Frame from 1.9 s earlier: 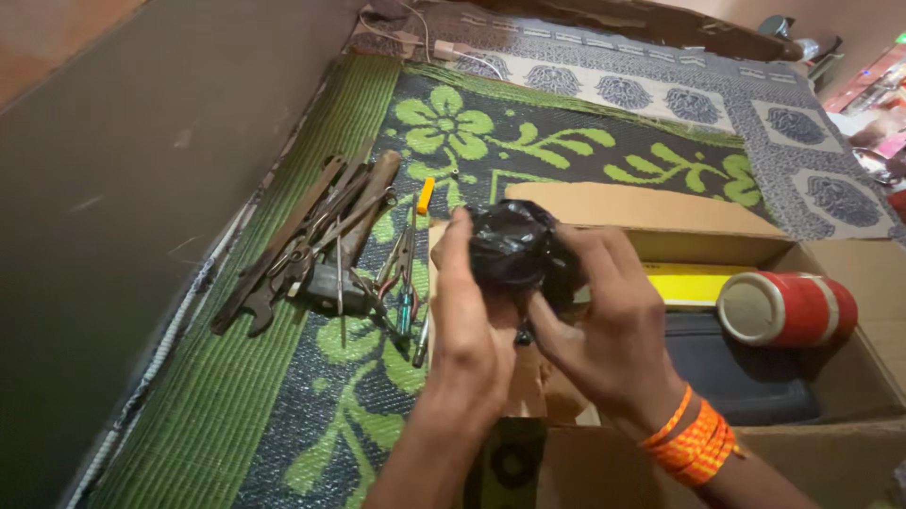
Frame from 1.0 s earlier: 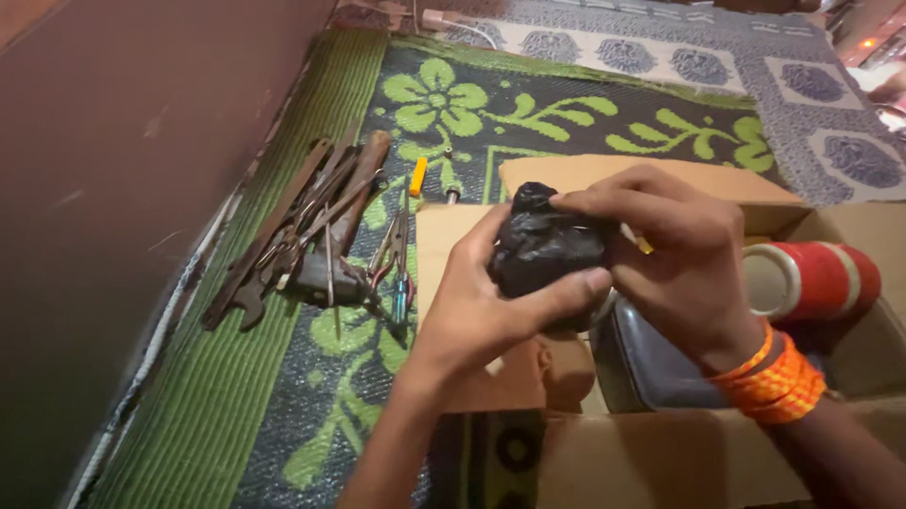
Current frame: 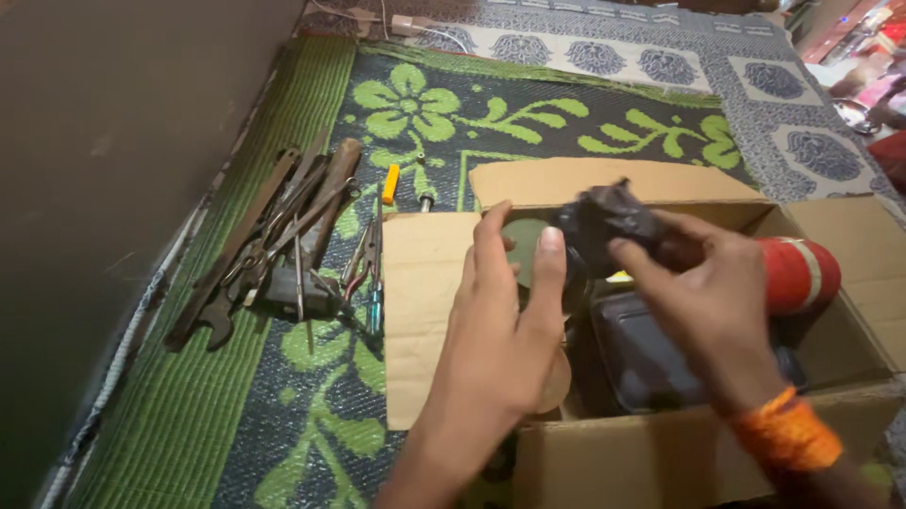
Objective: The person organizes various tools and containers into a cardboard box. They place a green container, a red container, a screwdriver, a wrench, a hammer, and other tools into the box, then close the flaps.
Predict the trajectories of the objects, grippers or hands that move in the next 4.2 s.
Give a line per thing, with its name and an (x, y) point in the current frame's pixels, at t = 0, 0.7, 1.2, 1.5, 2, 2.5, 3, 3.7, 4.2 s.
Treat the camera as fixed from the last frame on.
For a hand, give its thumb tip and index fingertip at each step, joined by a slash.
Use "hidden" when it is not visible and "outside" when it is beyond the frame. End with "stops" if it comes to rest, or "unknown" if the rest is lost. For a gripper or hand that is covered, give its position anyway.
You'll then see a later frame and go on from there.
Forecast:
black plastic bag bundle: (606, 233) (593, 281) (586, 287) (585, 289) (593, 276) (579, 280) hidden hidden hidden
left hand: (553, 238)/(505, 194) (492, 222)/(465, 204) (496, 230)/(464, 207) (501, 234)/(464, 207) (490, 231)/(459, 206) (213, 224)/(197, 228) (308, 306)/(276, 320) (364, 321)/(364, 325) (368, 309)/(370, 314)
right hand: (617, 248)/(628, 216) (587, 250)/(614, 245) (575, 257)/(606, 239) (576, 259)/(609, 255) (593, 273)/(619, 258) (582, 269)/(583, 256) (601, 277)/(598, 250) (384, 171)/(396, 162) (397, 191)/(391, 162)

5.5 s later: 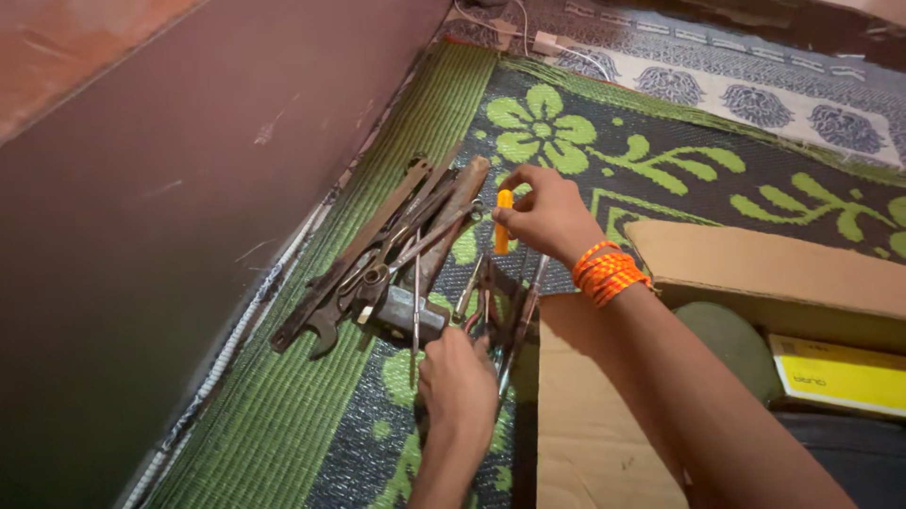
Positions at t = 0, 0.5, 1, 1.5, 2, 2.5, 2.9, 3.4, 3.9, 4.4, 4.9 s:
yellow-handled screwdriver: (503, 226) (501, 222) (497, 193) (476, 223) (471, 220) (482, 245) (475, 250) (480, 208) (853, 395) (720, 447) (710, 433)
teal-handled slim screwdriver: (495, 356) (504, 333) (498, 378) stops
left hand: (488, 346)/(472, 359) (519, 342)/(490, 339) (471, 295)/(447, 284) (470, 286)/(449, 280) (466, 273)/(475, 280) (481, 294)/(487, 305) (499, 296)/(511, 313) (465, 248)/(456, 242) (615, 277)/(591, 269) (587, 274)/(564, 277) (367, 285)/(349, 289)
right hand: (496, 214)/(507, 192) (495, 201)/(505, 181) (501, 164)/(501, 159) (479, 196)/(477, 198) (474, 196)/(469, 198) (474, 217)/(484, 219) (461, 225)/(448, 224) (494, 174)/(484, 170) (839, 369)/(835, 346) (729, 438)/(731, 406) (713, 248)/(705, 230)

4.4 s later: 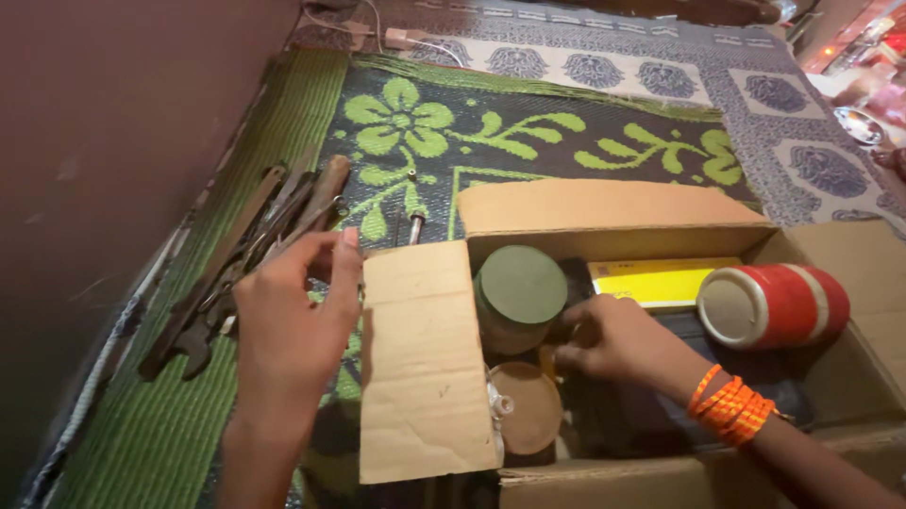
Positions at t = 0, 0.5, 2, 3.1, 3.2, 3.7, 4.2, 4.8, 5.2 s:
long green-handled screwdriver: (172, 276) (172, 276) (383, 171) (679, 420) (677, 431) (681, 441) (667, 436) stops
left hand: (350, 241)/(348, 249) (186, 297)/(176, 306) (286, 293)/(304, 314) (535, 409)/(538, 405) (532, 415)/(537, 408) (546, 433)/(549, 424) (294, 264)/(293, 254) (232, 323)/(196, 324) (214, 321)/(196, 325)
right hand: (559, 356)/(562, 330) (430, 198)/(436, 185) (509, 88)/(512, 93) (791, 398)/(836, 411) (787, 401)/(822, 405) (798, 379)/(838, 354) (716, 264)/(718, 253) (319, 281)/(337, 248) (338, 304)/(352, 286)

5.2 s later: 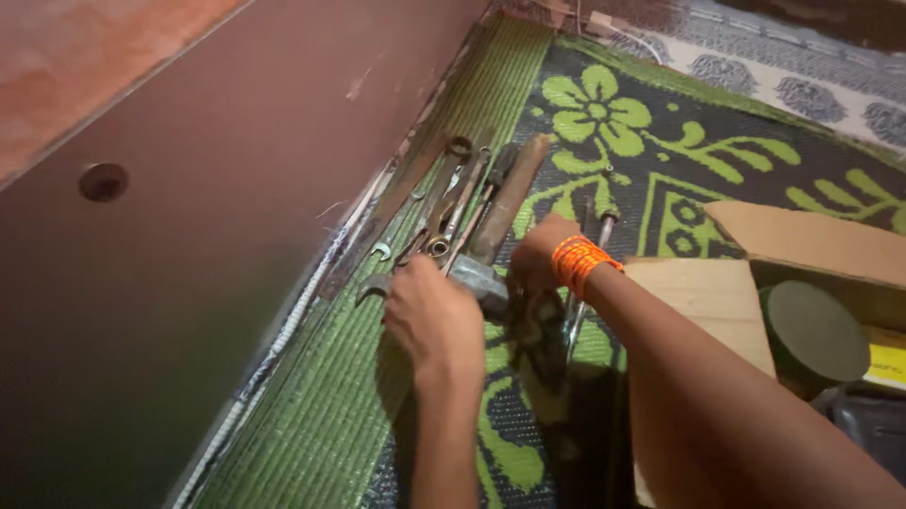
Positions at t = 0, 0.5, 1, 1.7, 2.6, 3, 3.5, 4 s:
small thin tester screwdriver: hidden (607, 137) (901, 180) (781, 463) hidden hidden hidden hidden
red-handled needle-nose pliers: (573, 287) (560, 276) (562, 272) (863, 179) outside (836, 421) (850, 423) (844, 450)
left hand: (449, 275)/(432, 274) (553, 279)/(547, 293) (559, 297)/(544, 304) (668, 196)/(659, 242) outside outside/(885, 355) outside/(853, 326) (905, 360)/(831, 323)
right hand: (529, 288)/(542, 273) (597, 187)/(617, 179) (866, 243)/(883, 252) (809, 464)/(845, 451) outside (810, 449)/(849, 437) (822, 449)/(833, 441) (811, 472)/(855, 447)

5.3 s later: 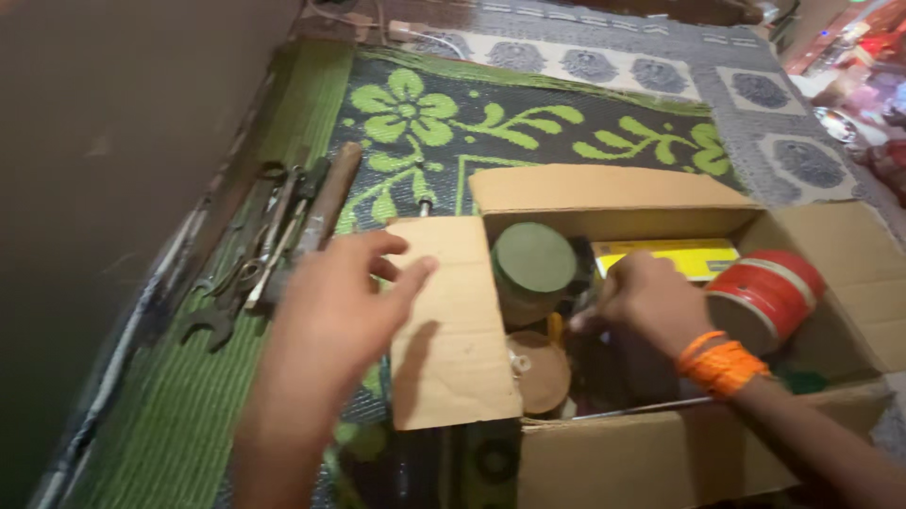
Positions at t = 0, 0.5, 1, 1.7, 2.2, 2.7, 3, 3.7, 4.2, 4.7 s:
black-handled flathead screwdriver: (287, 233) (287, 233) (287, 209) (453, 179) (713, 312) (688, 361) (680, 357) (653, 371) stops
red cylindrical container: (764, 298) (764, 298) (764, 298) (764, 298) (764, 298) (764, 298) (764, 298) (735, 291) (707, 263) (697, 242)
left hand: (429, 263)/(399, 243) (255, 307)/(230, 311) (259, 298)/(235, 301) (315, 234)/(313, 222) (577, 355)/(583, 336) (581, 369)/(587, 367) (587, 358)/(587, 357) (502, 259)/(495, 234) (336, 251)/(330, 237) (342, 260)/(332, 248)
right hand: (573, 316)/(615, 303) (340, 219)/(367, 221) (279, 272)/(277, 257) (555, 88)/(569, 67) (784, 322)/(779, 289) (783, 365)/(768, 340) (778, 354)/(769, 339) (775, 332)/(783, 301) (710, 267)/(752, 243) (727, 296)/(706, 212)

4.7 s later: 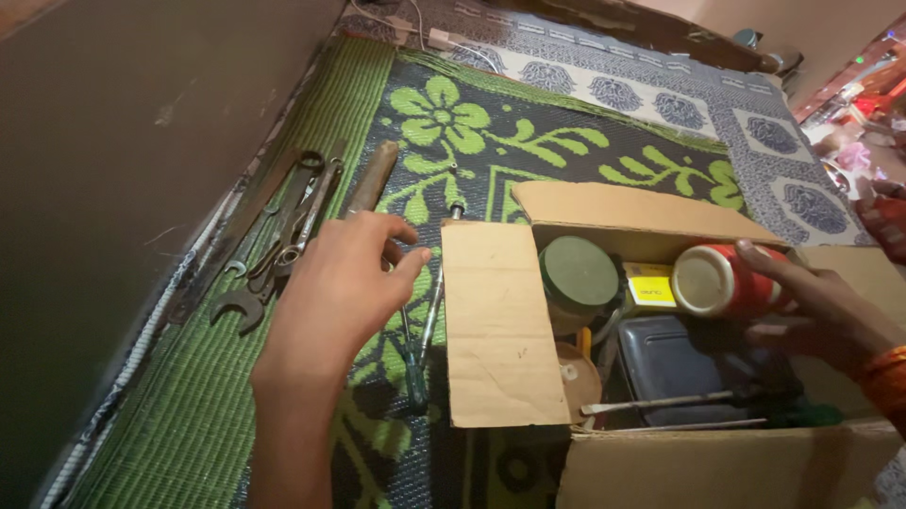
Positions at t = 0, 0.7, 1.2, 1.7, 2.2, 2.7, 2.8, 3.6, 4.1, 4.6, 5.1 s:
red cylindrical container: (731, 281) (661, 267) (602, 233) (605, 241) stops
large metal scissors: (286, 240) (286, 240) (286, 240) (286, 238) (286, 235) (266, 178) (277, 161) (719, 293) (700, 349) (713, 368) (737, 373)
left hand: (421, 257)/(406, 244) (420, 255)/(401, 241) (399, 252)/(379, 243) (279, 260)/(262, 262) (248, 268)/(232, 280) (237, 247)/(195, 247) (263, 242)/(192, 225) (631, 331)/(615, 324) (621, 367)/(618, 359) (620, 370)/(614, 353) (642, 342)/(614, 344)
right hand: (753, 337)/(741, 254) (662, 280)/(707, 235) (619, 257)/(676, 182) (378, 241)/(399, 233) (277, 267)/(273, 227) (279, 130)/(263, 118) (315, 91)/(304, 97) (831, 272)/(789, 265) (736, 351)/(745, 353) (774, 384)/(792, 372) (801, 364)/(811, 349)

